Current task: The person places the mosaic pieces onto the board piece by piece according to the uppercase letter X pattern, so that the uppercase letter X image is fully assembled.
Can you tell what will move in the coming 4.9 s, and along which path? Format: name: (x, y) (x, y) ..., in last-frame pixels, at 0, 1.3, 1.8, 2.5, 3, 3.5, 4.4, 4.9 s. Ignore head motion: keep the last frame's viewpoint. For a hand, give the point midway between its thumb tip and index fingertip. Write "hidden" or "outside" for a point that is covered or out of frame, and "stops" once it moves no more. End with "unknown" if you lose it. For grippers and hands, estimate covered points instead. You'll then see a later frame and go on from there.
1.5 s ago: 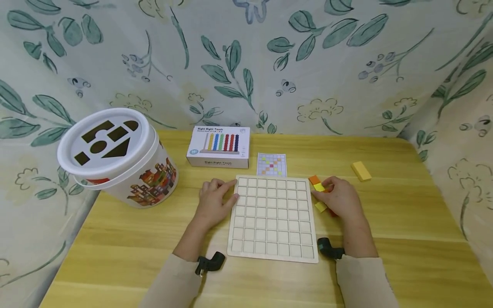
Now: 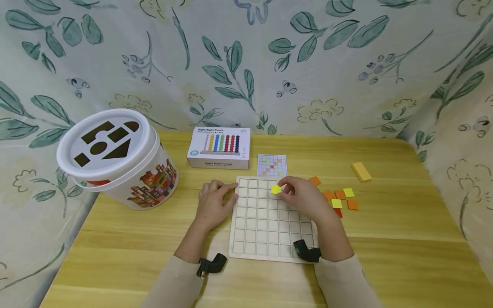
yellow square mosaic tile: (276, 189) (252, 192) stops
orange square mosaic tile: (315, 181) (315, 181) (315, 181) (315, 181) (315, 180) (315, 181) (297, 188) (293, 194)
right hand: (281, 193) (258, 194) (258, 194) (285, 185) (323, 178) (322, 182) (305, 190) (300, 196)

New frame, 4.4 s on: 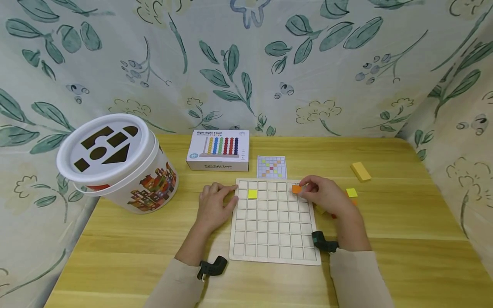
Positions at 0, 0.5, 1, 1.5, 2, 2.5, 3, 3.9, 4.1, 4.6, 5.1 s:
yellow square mosaic tile: (352, 192) (352, 192) (352, 192) (352, 192) (352, 192) (352, 192) (353, 193) (324, 182) (312, 183) (275, 194) (262, 205)
right hand: (304, 191) (299, 197) (300, 197) (327, 187) (359, 190) (359, 193) (360, 193) (331, 186) (318, 187) (282, 198) (268, 209)

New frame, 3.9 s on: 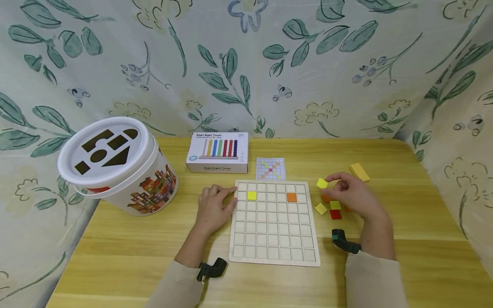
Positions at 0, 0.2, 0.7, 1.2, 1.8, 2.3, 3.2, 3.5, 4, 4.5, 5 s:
yellow square mosaic tile: (322, 183) (310, 184) (274, 195) (261, 206) stops
orange square mosaic tile: (326, 198) (326, 198) (326, 198) (326, 198) (326, 198) (326, 198) (327, 196) (328, 196) (324, 192) (322, 191) (297, 196)
right hand: (330, 187) (317, 188) (281, 199) (267, 210) (268, 210) (275, 204) (331, 193) (333, 196) (330, 192) (329, 193) (306, 198)

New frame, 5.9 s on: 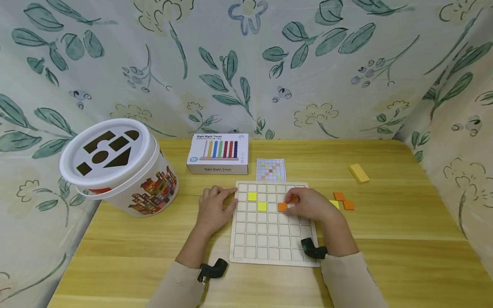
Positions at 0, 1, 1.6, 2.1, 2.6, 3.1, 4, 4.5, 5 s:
red square mosaic tile: (336, 215) (336, 215) (335, 215) (332, 204) (333, 202) (322, 199) (284, 209) (273, 219) (273, 218)
right hand: (290, 210) (331, 196) (341, 215) (339, 207) (341, 205) (331, 203) (293, 214) (281, 223) (281, 221)

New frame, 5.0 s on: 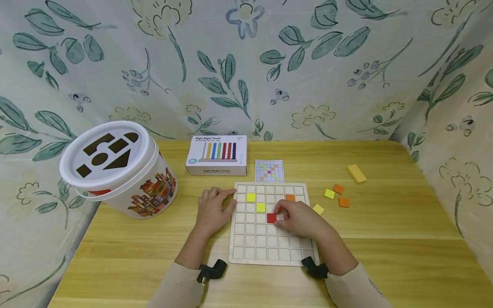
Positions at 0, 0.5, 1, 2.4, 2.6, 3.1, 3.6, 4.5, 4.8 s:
orange square mosaic tile: (338, 189) (338, 189) hidden (327, 193) (320, 193) (288, 202) (271, 218) (261, 228) (261, 228)
right hand: (279, 221) (283, 217) (327, 194) (333, 195) (327, 195) (295, 206) (279, 221) (267, 232) (267, 232)

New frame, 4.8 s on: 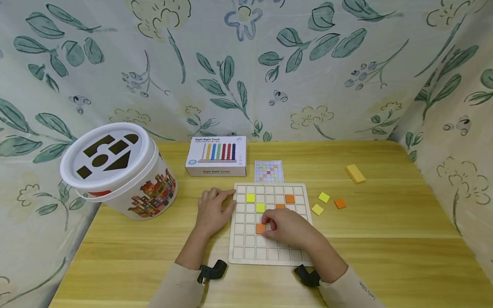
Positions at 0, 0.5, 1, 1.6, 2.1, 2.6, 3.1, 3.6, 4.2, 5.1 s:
yellow square mosaic tile: (324, 197) (324, 197) (324, 197) (324, 197) (315, 197) (291, 214) (283, 230) stops
right hand: (267, 232) (274, 226) (322, 198) (330, 200) (321, 201) (299, 217) (290, 233) (290, 232) (329, 204) (337, 205)

